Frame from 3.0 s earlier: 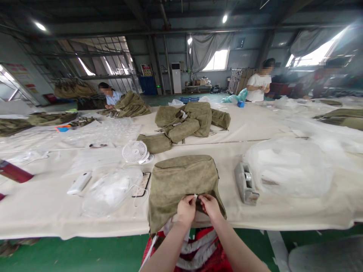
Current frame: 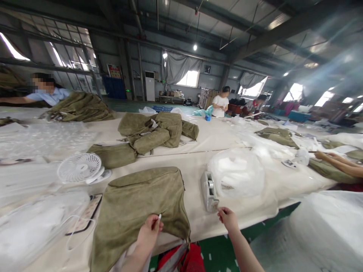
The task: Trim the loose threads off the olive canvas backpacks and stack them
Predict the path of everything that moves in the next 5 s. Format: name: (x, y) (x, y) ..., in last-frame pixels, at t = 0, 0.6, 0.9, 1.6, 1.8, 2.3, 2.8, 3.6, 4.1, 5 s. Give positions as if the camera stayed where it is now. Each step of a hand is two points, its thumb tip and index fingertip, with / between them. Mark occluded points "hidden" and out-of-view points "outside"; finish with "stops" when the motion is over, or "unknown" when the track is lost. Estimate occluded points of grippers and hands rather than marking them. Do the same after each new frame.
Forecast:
small white zipper-pull wrap: (160, 217) (159, 219) (158, 222) (159, 223) (158, 224) (157, 224) (155, 224) (157, 224) (156, 224) (169, 219)
left hand: (158, 221)/(160, 222) (155, 226)/(157, 219) (154, 227)/(155, 217) (157, 224)/(161, 223) (154, 228)/(158, 226) (154, 227)/(158, 223) (151, 228)/(150, 215) (150, 236)/(158, 224) (152, 230)/(156, 226) (163, 210)/(163, 212)
right hand: (219, 211)/(220, 215) (178, 216)/(179, 220) (160, 218)/(162, 224) (160, 227)/(159, 233) (156, 227)/(157, 236) (159, 223)/(159, 228) (156, 223)/(158, 232) (160, 221)/(157, 230) (156, 226)/(154, 229) (165, 220)/(164, 221)

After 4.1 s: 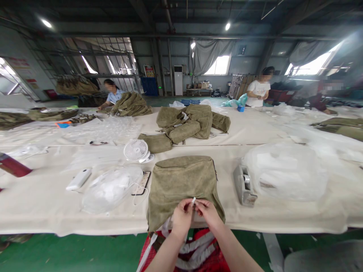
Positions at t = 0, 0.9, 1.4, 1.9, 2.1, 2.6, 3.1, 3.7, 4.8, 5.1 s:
small white zipper-pull wrap: (194, 200) (204, 199) (202, 191) (205, 192) (203, 192) hidden hidden hidden hidden hidden
left hand: (191, 204)/(194, 202) (199, 191)/(199, 193) (198, 189)/(199, 188) (199, 190)/(199, 190) (199, 189)/(199, 188) (200, 189)/(202, 185) (201, 189)/(202, 182) (200, 190)/(202, 183) (199, 190)/(201, 180) (185, 201)/(193, 191)
right hand: (195, 201)/(192, 204) (201, 199)/(199, 200) (200, 191)/(199, 195) (205, 192)/(204, 196) (203, 192)/(202, 197) (202, 196)/(200, 199) (201, 195)/(199, 199) stops

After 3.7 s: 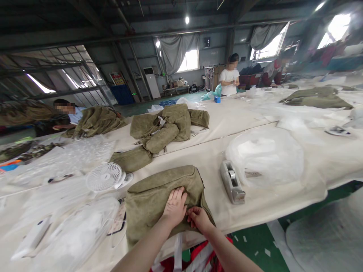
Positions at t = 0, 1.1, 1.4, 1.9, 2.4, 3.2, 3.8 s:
olive canvas backpack: (164, 202) (165, 205) (166, 207) (168, 211) (167, 204) (168, 204) (169, 210)
left hand: (185, 206)/(187, 196) (185, 206)/(185, 192) (170, 225)/(178, 209) (166, 257)/(169, 236) (152, 235)/(146, 217) (154, 232)/(146, 218) (132, 261)/(125, 248)
right hand: (187, 212)/(187, 215) (187, 212)/(188, 216) (187, 213)/(187, 217) (186, 214)/(186, 215) (183, 211)/(185, 213) (182, 214)/(183, 210) (202, 232)/(198, 220)

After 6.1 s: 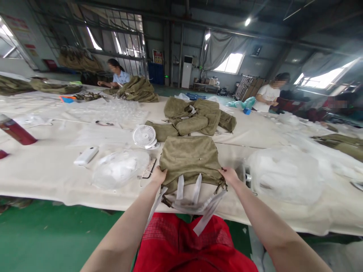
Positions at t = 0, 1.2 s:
right hand: (219, 171)/(220, 173) (215, 191)/(212, 178)

